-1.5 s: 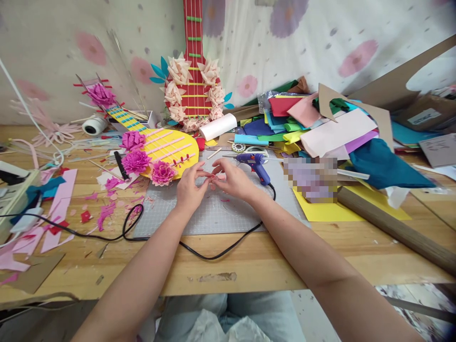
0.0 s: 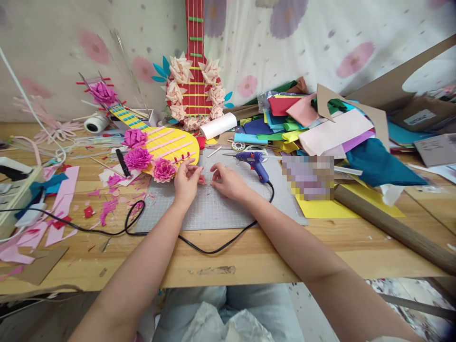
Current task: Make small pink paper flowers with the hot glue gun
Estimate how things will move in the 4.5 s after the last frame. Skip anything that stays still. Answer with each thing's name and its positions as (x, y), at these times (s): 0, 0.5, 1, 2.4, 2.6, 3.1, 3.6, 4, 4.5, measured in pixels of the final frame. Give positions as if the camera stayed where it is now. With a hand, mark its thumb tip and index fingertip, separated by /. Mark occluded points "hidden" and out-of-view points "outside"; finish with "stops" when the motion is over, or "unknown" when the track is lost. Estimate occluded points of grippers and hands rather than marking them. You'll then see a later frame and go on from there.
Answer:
small pink paper flower: (202, 180) (200, 178) (211, 169) hidden (209, 172) stops
left hand: (201, 167)/(195, 160) (186, 161)/(185, 158) (210, 174)/(204, 160) (208, 171)/(211, 152) (206, 167)/(209, 151) (212, 184)/(211, 183) (213, 180)/(210, 178) (212, 180)/(213, 176) (210, 181)/(208, 175)
right hand: (213, 183)/(210, 173) (196, 182)/(197, 160) (212, 166)/(218, 158) (260, 174)/(269, 173) (254, 172)/(260, 164) (246, 169)/(256, 162) (256, 181)/(268, 178) (221, 180)/(223, 177) (246, 178)/(252, 180)

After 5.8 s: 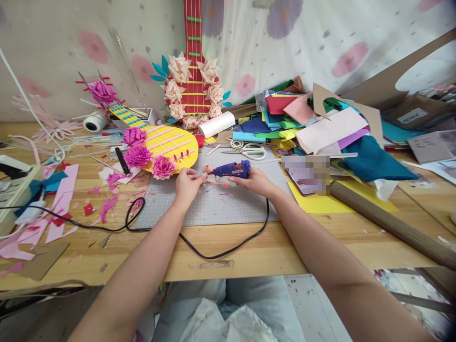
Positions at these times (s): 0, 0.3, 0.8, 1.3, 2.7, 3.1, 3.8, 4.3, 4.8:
blue hot glue gun: (236, 169) (236, 169) (235, 170) (237, 167) (253, 157) stops
left hand: (207, 174)/(195, 173) (207, 174)/(195, 173) (208, 175)/(196, 173) (210, 175)/(200, 173) (202, 169)/(199, 169) (205, 170)/(203, 165) (210, 172)/(208, 160) (206, 179)/(211, 158) (205, 181)/(210, 155)
right hand: (228, 178)/(230, 179) (228, 178)/(230, 179) (228, 179)/(230, 179) (229, 175)/(233, 177) (207, 171)/(203, 159) (215, 173)/(214, 161) stops

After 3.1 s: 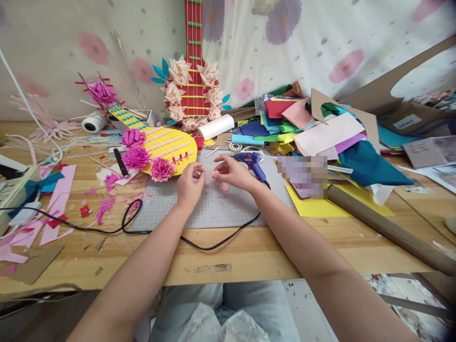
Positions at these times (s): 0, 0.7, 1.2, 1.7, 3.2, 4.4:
left hand: (204, 173)/(202, 167) (209, 175)/(208, 163) (205, 182)/(210, 160) (204, 184)/(209, 158) (200, 171)/(197, 166) (212, 187)/(214, 173)
right hand: (214, 175)/(213, 164) (213, 176)/(213, 166) (215, 177)/(214, 166) (215, 175)/(214, 165) (213, 168)/(211, 158) (225, 178)/(220, 170)

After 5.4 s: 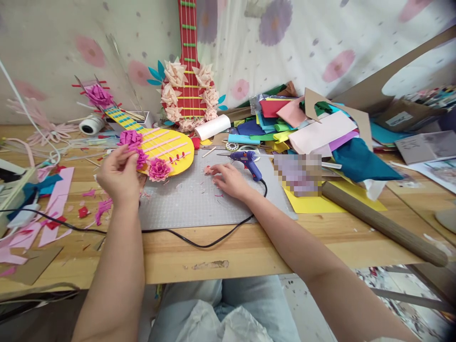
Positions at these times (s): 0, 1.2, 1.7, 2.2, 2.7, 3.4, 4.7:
blue hot glue gun: (247, 159) (247, 159) (247, 159) (247, 159) (247, 159) (247, 155) (233, 168)
pink paper petal: hidden (212, 178) (211, 178) (207, 179) (202, 177) stops
left hand: (138, 154)/(129, 145) (214, 181)/(208, 171) (213, 179)/(204, 174) (209, 179)/(199, 174) (205, 176)/(193, 172) stops
right hand: (218, 179)/(209, 173) (210, 178)/(214, 167) (210, 178)/(212, 168) (213, 177)/(214, 171) (222, 172)/(219, 172) (238, 160)/(243, 165) (225, 176)/(231, 182)

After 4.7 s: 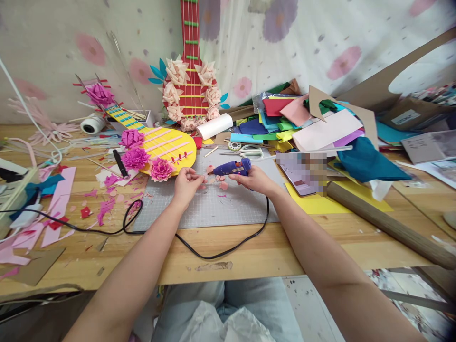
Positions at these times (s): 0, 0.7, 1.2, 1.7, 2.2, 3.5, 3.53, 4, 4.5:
blue hot glue gun: (237, 168) (246, 158) stops
left hand: (208, 175)/(194, 173) (207, 174)/(194, 172) (202, 170)/(188, 169) (201, 169)/(188, 169) (207, 174)/(203, 171) (203, 187)/(213, 171) (202, 187)/(213, 171) (202, 187)/(214, 167) (202, 186)/(214, 166)
right hand: (228, 176)/(234, 182) (237, 162)/(243, 165) (236, 183)/(245, 177) (208, 170)/(210, 160) (212, 182)/(215, 165) (213, 179)/(217, 164) stops

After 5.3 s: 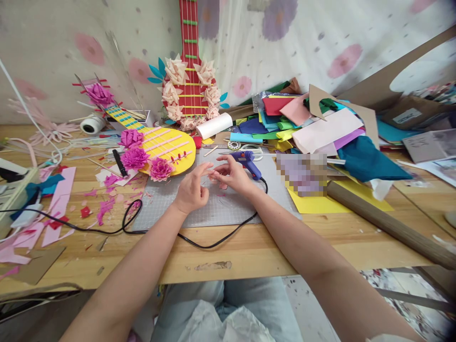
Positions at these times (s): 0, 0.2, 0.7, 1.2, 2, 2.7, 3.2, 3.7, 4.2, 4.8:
blue hot glue gun: (245, 159) (245, 159) (245, 159) (245, 159) (245, 159) (245, 159) (245, 159) (245, 160) (244, 157) (234, 170)
pink paper petal: hidden hidden hidden hidden hidden (216, 180) (216, 179) (202, 175) stops
left hand: (201, 188)/(210, 163) (201, 187)/(209, 163) (197, 175)/(195, 157) (201, 174)/(202, 169) (210, 184)/(217, 176) (217, 183)/(213, 173) (219, 181)/(211, 172) (204, 173)/(191, 168) (208, 177)/(195, 173) (206, 177)/(194, 172)
right hand: (212, 174)/(217, 163) (211, 174)/(217, 162) (211, 169)/(216, 157) (214, 175)/(215, 159) (256, 174)/(260, 175) (217, 183)/(219, 173) (215, 180)/(221, 173) (247, 168)/(257, 165) (237, 165)/(238, 171) (227, 179)/(226, 175)

